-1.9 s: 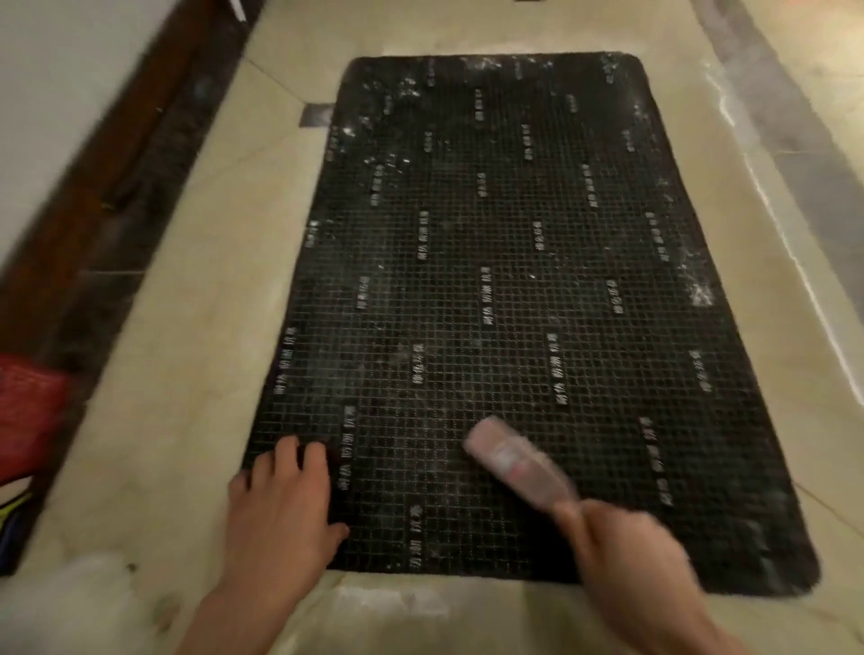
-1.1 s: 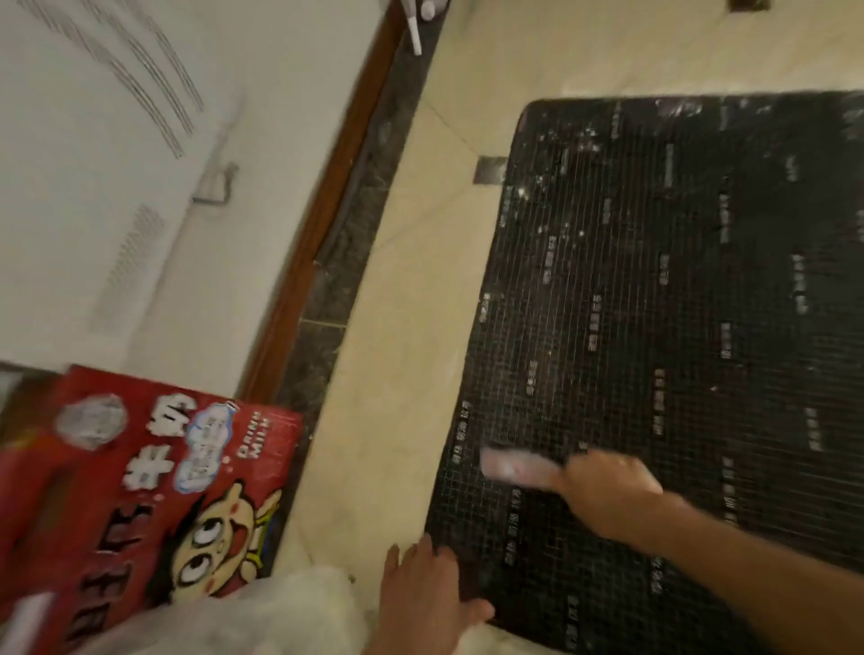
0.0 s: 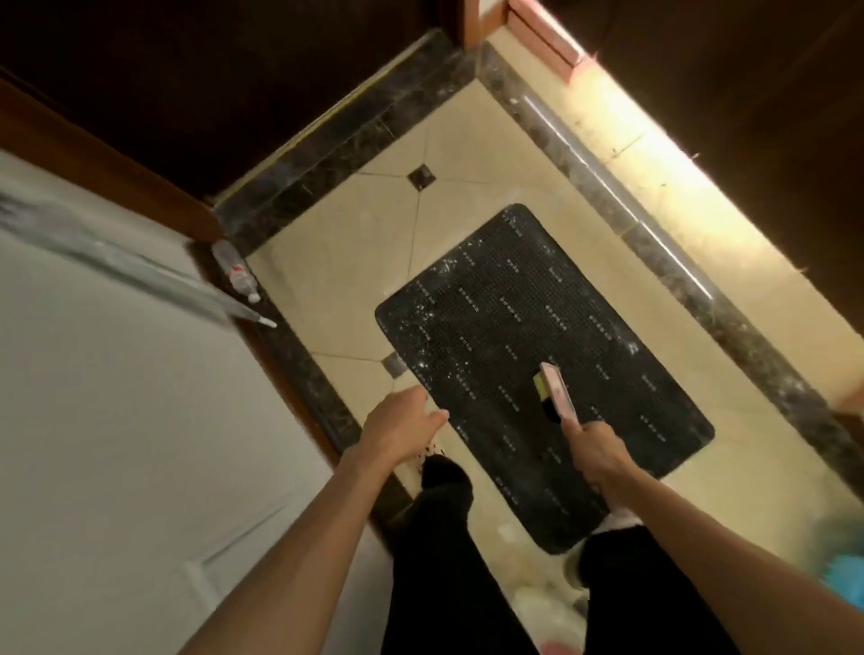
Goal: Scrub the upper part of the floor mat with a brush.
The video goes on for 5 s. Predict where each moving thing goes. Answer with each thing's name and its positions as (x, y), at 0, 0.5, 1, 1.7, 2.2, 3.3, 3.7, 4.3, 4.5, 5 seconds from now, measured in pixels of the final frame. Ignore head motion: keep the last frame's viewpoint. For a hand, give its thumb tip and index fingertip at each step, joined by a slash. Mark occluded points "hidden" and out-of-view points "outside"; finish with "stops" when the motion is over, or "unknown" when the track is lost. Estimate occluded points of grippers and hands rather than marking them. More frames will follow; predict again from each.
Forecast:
pink scrub brush: (559, 396) (585, 401) (592, 417) (521, 441) (501, 452) (512, 487) (472, 445) (499, 474) (523, 503) (536, 520)
left hand: (445, 406)/(426, 394) (449, 383)/(430, 378) (499, 344)/(476, 336) (469, 361)/(454, 350) (483, 371)/(474, 365) (465, 411)/(495, 403) stops
right hand: (566, 420)/(569, 445) (585, 424)/(578, 449) (581, 434)/(568, 456) (509, 452)/(491, 467) (491, 463)/(468, 469) (500, 491)/(490, 499) (462, 451)/(459, 462) (489, 477)/(485, 490) (511, 501)/(497, 512) (523, 518)/(508, 528)

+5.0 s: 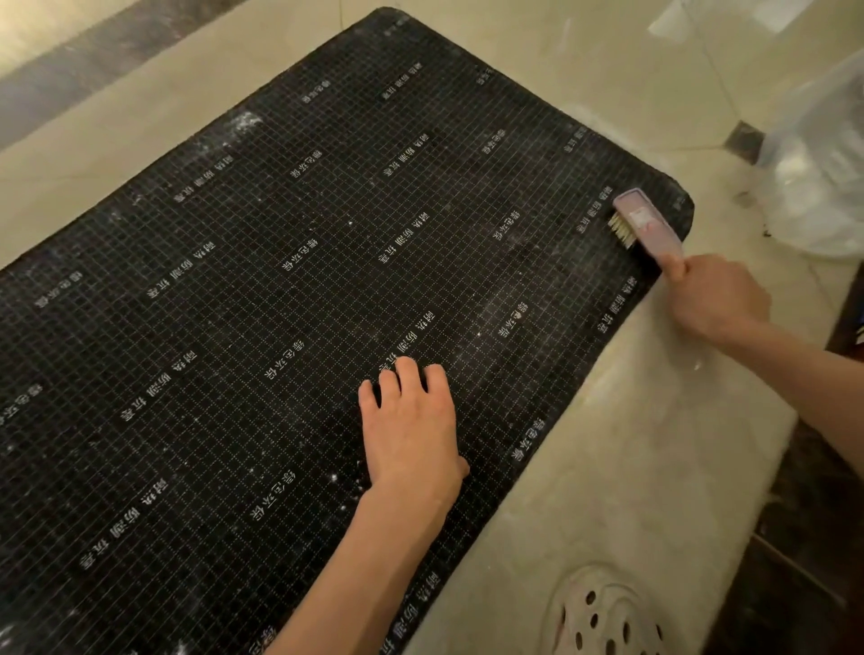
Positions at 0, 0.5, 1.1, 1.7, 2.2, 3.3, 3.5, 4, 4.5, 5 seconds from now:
pink scrub brush: (653, 230) (617, 259) (624, 256) (645, 250) (537, 298) (565, 278) (544, 351) (495, 406) (396, 560) (365, 579)
left hand: (472, 456)/(431, 359) (469, 454)/(431, 359) (465, 452)/(429, 358) (465, 453)/(431, 359) (475, 461)/(434, 361) (469, 459)/(432, 359) (458, 459)/(435, 364) (379, 447)/(383, 401) (334, 465)/(375, 414) (340, 462)/(369, 411)
right hand: (667, 250)/(687, 285) (643, 275)/(669, 296) (645, 272)/(665, 286) (660, 265)/(679, 289) (558, 319)/(579, 358) (590, 308)/(607, 338) (572, 367)/(594, 383) (527, 421)/(545, 423) (414, 588)/(448, 573) (378, 619)/(406, 642)

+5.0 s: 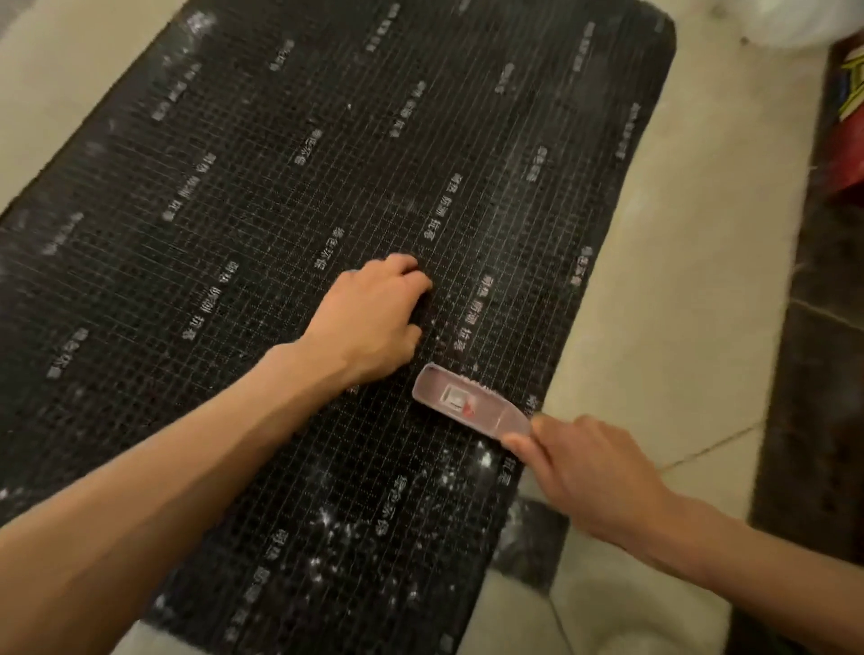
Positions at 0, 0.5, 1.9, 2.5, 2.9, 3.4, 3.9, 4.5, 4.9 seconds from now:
pink scrub brush: (478, 408) (466, 512) (541, 399) (495, 521) (515, 489) (543, 406) (516, 396) outside outside
left hand: (419, 322)/(429, 273) (394, 385)/(398, 334) (390, 498)/(380, 425) (382, 509)/(374, 446) (387, 518)/(375, 451) (397, 535)/(386, 467) (371, 530)/(361, 475) (288, 539)/(287, 493) (266, 566)/(263, 523)
right hand: (504, 428)/(530, 448) (500, 525)/(514, 516) (575, 429)/(599, 428) (531, 539)/(546, 509) (549, 493)/(557, 447) (586, 423)/(603, 388) (556, 421)/(585, 407) outside/(460, 629) outside/(456, 647)

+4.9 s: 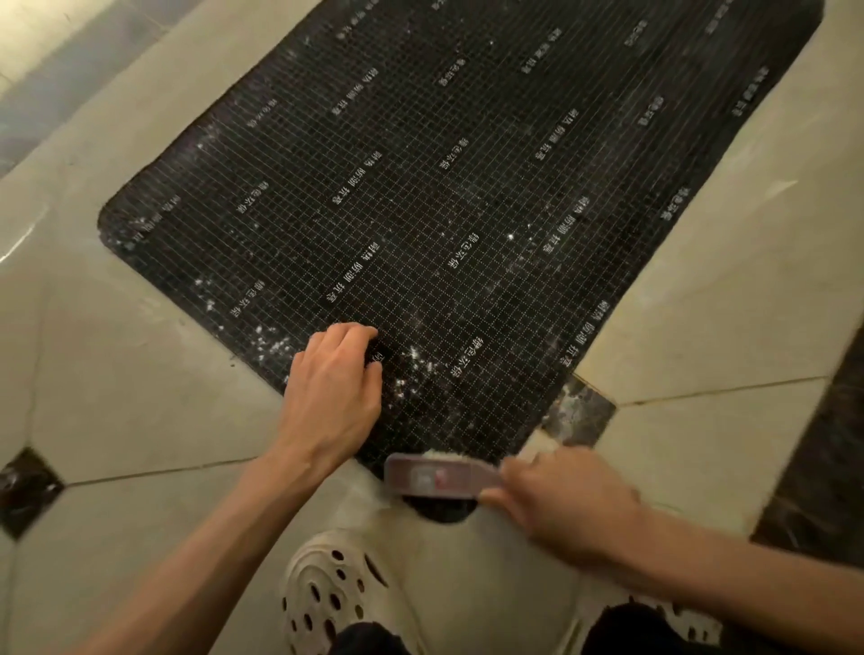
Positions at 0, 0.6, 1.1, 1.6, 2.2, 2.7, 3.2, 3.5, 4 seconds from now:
pink scrub brush: (448, 477) (428, 374) (412, 349) (440, 399) (395, 341) (366, 349) (283, 367) (330, 399) (293, 365)
left hand: (373, 359)/(374, 333) (322, 371)/(321, 342) (292, 373)/(290, 345) (294, 374)/(285, 343) (314, 371)/(305, 352) (306, 376)/(297, 360) (237, 385)/(228, 366) (220, 375)/(200, 355) (266, 386)/(246, 377)
right hand: (475, 481)/(499, 471) (453, 389)/(485, 395) (436, 367)/(474, 382) (464, 411)/(501, 408) (415, 348)/(451, 361) (385, 355)/(424, 371) (299, 368)/(337, 378) (344, 403)/(377, 405) (316, 366)/(348, 380)

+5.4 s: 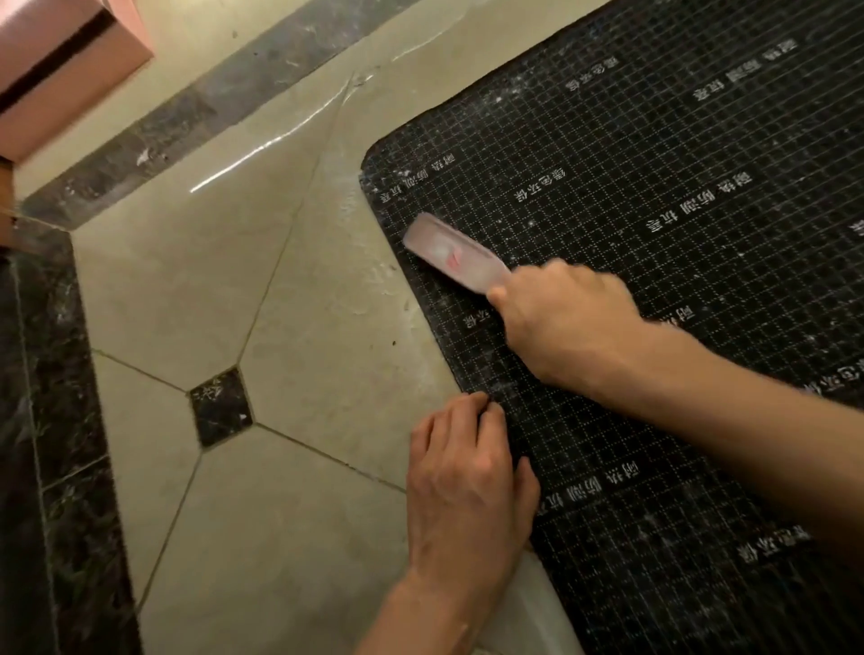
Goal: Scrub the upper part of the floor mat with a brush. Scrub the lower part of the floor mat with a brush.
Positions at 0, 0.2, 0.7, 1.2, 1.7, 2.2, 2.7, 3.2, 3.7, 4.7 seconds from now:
pink scrub brush: (462, 258) (497, 355) (491, 380) (474, 342) (494, 375) (557, 350) (576, 400) (488, 375) (537, 430) (591, 501)
left hand: (521, 469)/(500, 419) (518, 468)/(501, 421) (519, 467)/(506, 425) (515, 475)/(497, 415) (513, 448)/(497, 429) (445, 333)/(456, 296) (420, 318)/(433, 314) (427, 326)/(435, 324) (473, 372)/(485, 352) (495, 434)/(524, 394)
right hand: (504, 285)/(522, 313) (533, 374)/(558, 404) (524, 411)/(537, 429) (501, 377)/(516, 391) (522, 405)/(543, 414) (607, 364)/(614, 384) (616, 446)/(624, 468) (465, 418)/(433, 457) (511, 487)/(464, 475) (544, 528)/(494, 526)

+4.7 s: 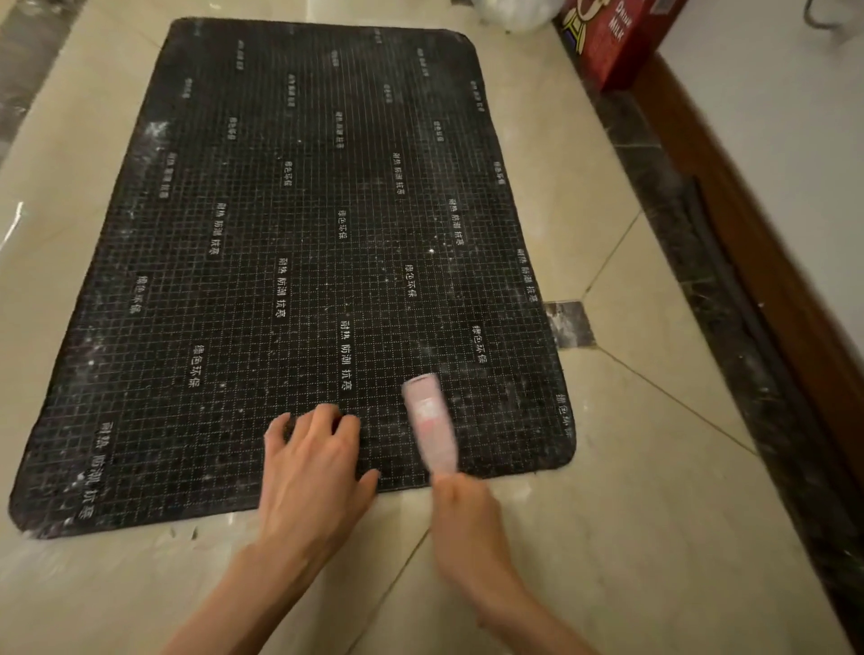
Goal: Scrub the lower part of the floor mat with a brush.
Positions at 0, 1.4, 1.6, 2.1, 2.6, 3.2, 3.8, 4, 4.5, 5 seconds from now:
pink scrub brush: (433, 428) (515, 449) (361, 470) (372, 458) (244, 472) (219, 475) (124, 472) (14, 497) (13, 523) (27, 533)
left hand: (370, 483)/(350, 446) (265, 463)/(265, 460) (270, 472)/(265, 475) (270, 474)/(265, 475) (165, 499)/(159, 487) (17, 516)/(28, 496) outside outside outside outside
right hand: (443, 469)/(433, 508) (508, 483)/(487, 526) (374, 517)/(367, 563) (377, 504)/(362, 551) (245, 521)/(232, 563) (220, 524)/(202, 564) (115, 524)/(105, 575) (21, 545)/(2, 597) (30, 555)/(29, 605) (58, 555)/(83, 603)

